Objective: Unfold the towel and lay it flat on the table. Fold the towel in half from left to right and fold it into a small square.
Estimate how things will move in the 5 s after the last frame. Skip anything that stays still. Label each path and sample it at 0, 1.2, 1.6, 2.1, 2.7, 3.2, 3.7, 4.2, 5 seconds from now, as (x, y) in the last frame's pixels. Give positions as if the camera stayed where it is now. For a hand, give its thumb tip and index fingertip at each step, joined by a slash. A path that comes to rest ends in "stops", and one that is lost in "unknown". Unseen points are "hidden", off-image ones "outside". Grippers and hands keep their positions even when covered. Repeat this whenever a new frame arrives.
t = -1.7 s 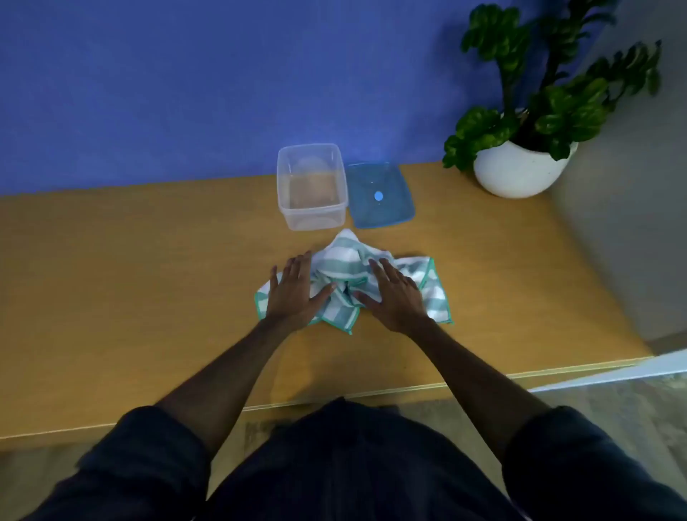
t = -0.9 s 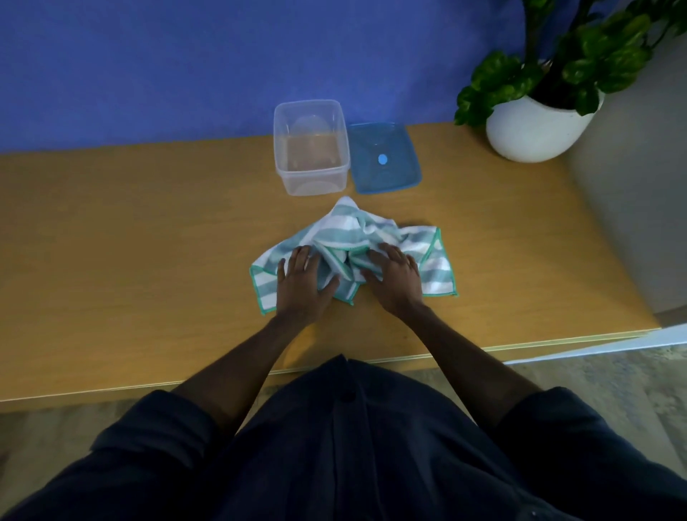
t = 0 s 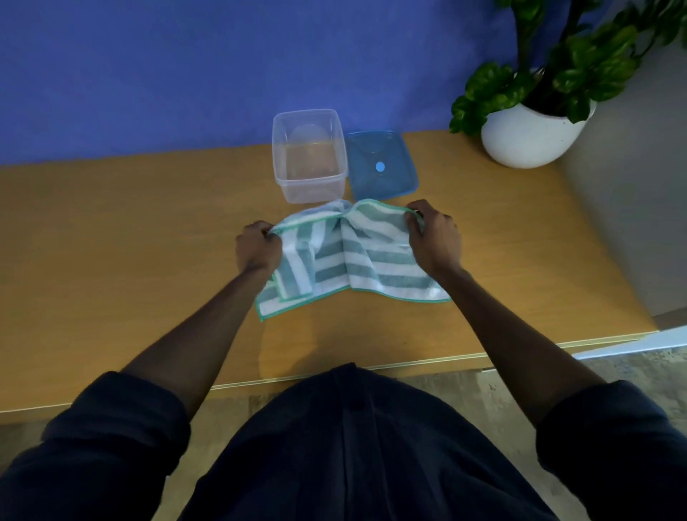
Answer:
green and white striped towel: (347, 252) (335, 143) (333, 239) (338, 274) (340, 277) (336, 270) (322, 262) (334, 275) (295, 266)
left hand: (271, 238)/(277, 235) (108, 95)/(120, 86) (196, 306)/(205, 294) (215, 363)/(219, 355) (261, 314)/(255, 316) (359, 269)/(348, 268) (417, 237)/(398, 215) (369, 183)/(366, 175) (295, 178)/(294, 173)
right hand: (411, 214)/(408, 208) (548, 45)/(542, 41) (482, 257)/(476, 250) (471, 333)/(468, 325) (469, 307)/(481, 310) (465, 295)/(466, 292) (420, 288)/(410, 278) (386, 304)/(376, 296) (319, 321)/(318, 318)

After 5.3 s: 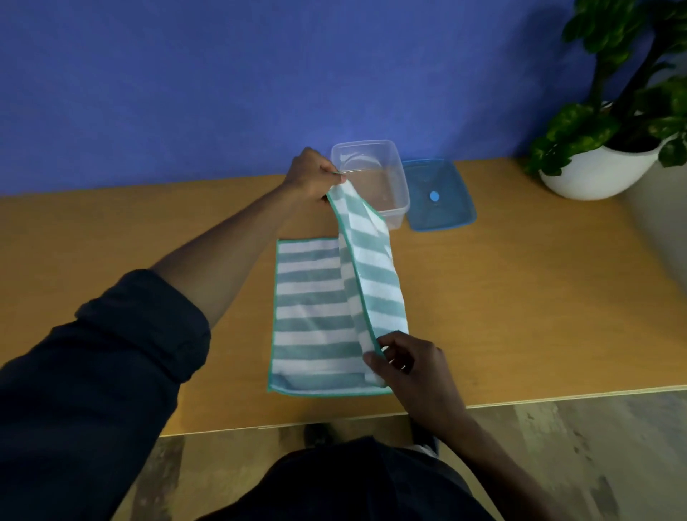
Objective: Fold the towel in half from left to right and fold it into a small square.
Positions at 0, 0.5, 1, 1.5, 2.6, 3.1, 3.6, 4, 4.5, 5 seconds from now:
green and white striped towel: (349, 303) (334, 302) (335, 305) (335, 307) (333, 312) (346, 333) (338, 314) (333, 304) (333, 301) (329, 295)
left hand: (344, 177)/(339, 179) (299, 222)/(295, 211) (282, 238)/(280, 232) (277, 243)/(267, 240) (281, 387)/(278, 396) (267, 394)/(268, 379) (271, 302)/(262, 313) (272, 277)/(268, 285) (275, 273)/(272, 280) (276, 263)/(272, 271)
right hand: (366, 356)/(369, 352) (284, 360)/(285, 340) (271, 374)/(271, 359) (266, 407)/(271, 386) (387, 370)/(405, 362) (429, 377)/(425, 361) (398, 280)/(400, 283) (384, 264)/(387, 272) (380, 264)/(388, 270) (380, 256)/(386, 262)

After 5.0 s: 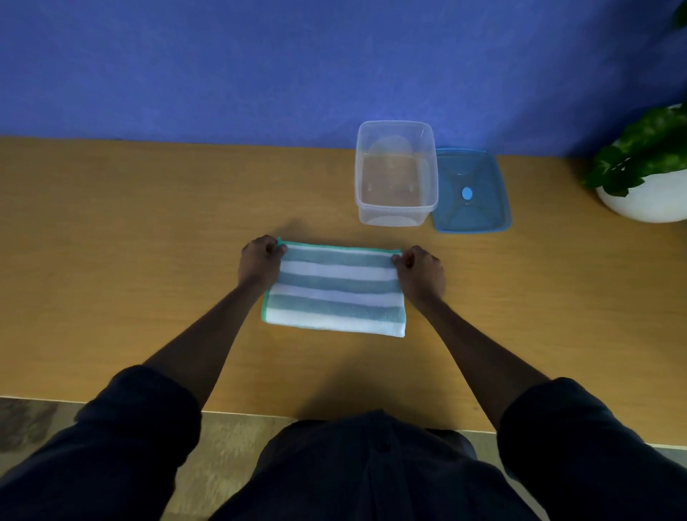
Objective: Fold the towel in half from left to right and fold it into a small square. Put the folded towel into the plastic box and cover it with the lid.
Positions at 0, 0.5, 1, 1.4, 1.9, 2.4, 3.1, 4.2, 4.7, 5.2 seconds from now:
green and white striped towel: (336, 289) (337, 290) (336, 289) (369, 299) (348, 285) (345, 295) (353, 298) (363, 260) (391, 188) (398, 156)
left hand: (284, 248)/(279, 255) (326, 293)/(328, 276) (415, 284)/(379, 279) (411, 276)/(399, 282) (329, 266)/(323, 281) (331, 291)/(315, 282) (337, 302)/(321, 292) (352, 256)/(345, 248) (366, 204)/(353, 179) (377, 169)/(370, 147)
right hand: (397, 256)/(402, 262) (390, 289)/(406, 294) (392, 309)/(396, 309) (384, 323)/(396, 293) (312, 336)/(312, 305) (352, 301)/(369, 270) (364, 298)/(382, 294) (396, 263)/(393, 257) (422, 194)/(424, 191) (424, 154)/(430, 173)

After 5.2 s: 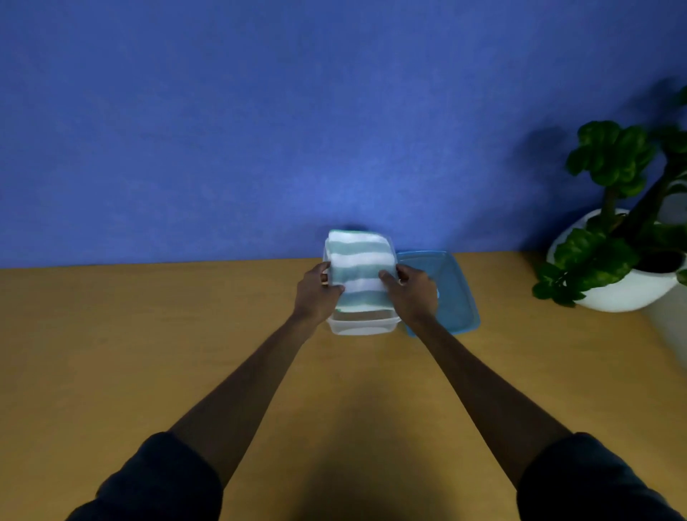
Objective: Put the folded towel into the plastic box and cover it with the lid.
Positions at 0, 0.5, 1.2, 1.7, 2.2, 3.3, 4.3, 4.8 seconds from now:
green and white striped towel: (362, 271) (377, 427) stops
clear plastic box: (362, 295) (362, 295) (372, 292) (372, 377) (377, 425) (370, 402) stops
blue plastic lid: (441, 290) (441, 290) (441, 290) (441, 290) (441, 290) (441, 290) (436, 288) (441, 311)
left hand: (342, 287)/(335, 266) (332, 289)/(314, 273) (329, 311)/(332, 300) (323, 382)/(331, 365) (326, 437)/(331, 413) (317, 398)/(295, 370) (325, 389)/(305, 362) (357, 383)/(349, 360)
right hand: (384, 271)/(393, 286) (389, 287)/(405, 277) (408, 305)/(404, 294) (423, 373)/(412, 353) (428, 427)/(422, 398) (463, 328)/(488, 326) (477, 317)/(485, 310) (501, 342)/(501, 326)

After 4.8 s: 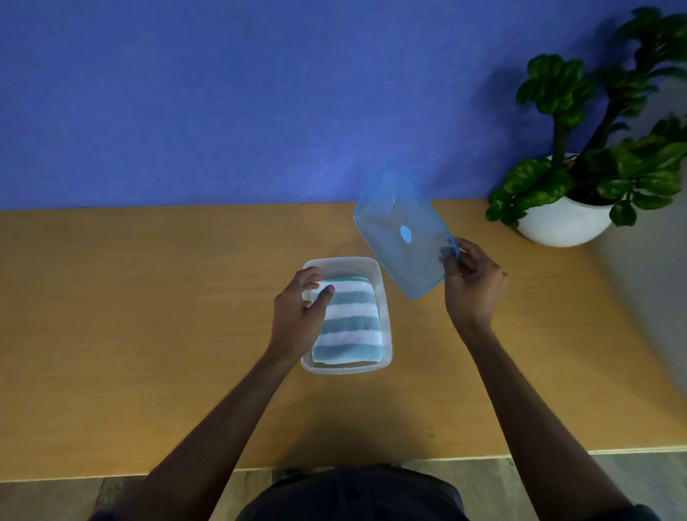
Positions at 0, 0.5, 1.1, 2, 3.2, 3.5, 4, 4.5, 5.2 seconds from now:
blue plastic lid: (406, 233) (386, 263) (377, 296) (346, 308) stops
left hand: (328, 286)/(322, 269) (380, 263)/(375, 258) (346, 317)/(353, 291) (326, 321)/(297, 295) (310, 329)/(308, 316) (308, 310)/(307, 305) (303, 261)/(308, 260) (304, 259)/(309, 260) (307, 256)/(316, 265)
right hand: (452, 250)/(453, 238) (420, 295)/(416, 278) (396, 325)/(416, 292) (369, 315)/(387, 295) (362, 315)/(382, 296) (362, 313)/(384, 294) (361, 311)/(379, 291) (370, 264)/(368, 259) (368, 252)/(360, 259)

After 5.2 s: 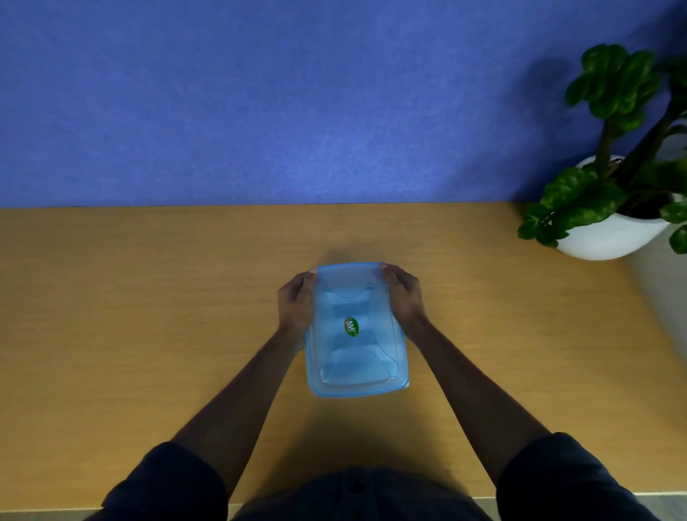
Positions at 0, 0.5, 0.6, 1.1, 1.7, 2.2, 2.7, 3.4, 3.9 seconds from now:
clear plastic box: (354, 330) (355, 330) (354, 330) (355, 331) (354, 334) (353, 342) (351, 291) (348, 239) (348, 230)
blue plastic lid: (352, 327) (353, 327) (352, 327) (352, 327) (351, 327) (352, 333) (350, 282) (347, 227) (347, 219)
left hand: (313, 271)/(324, 281) (314, 269)/(322, 278) (314, 269)/(323, 278) (314, 271)/(322, 278) (310, 320)/(309, 306) (309, 361)/(300, 332) (306, 308)/(300, 283) (308, 248)/(308, 231) (311, 237)/(310, 221)
right hand: (382, 267)/(372, 274) (383, 266)/(378, 280) (382, 266)/(379, 281) (382, 268)/(376, 272) (383, 309)/(392, 286) (393, 353)/(398, 324) (388, 304)/(395, 275) (379, 246)/(379, 226) (379, 234)/(379, 216)

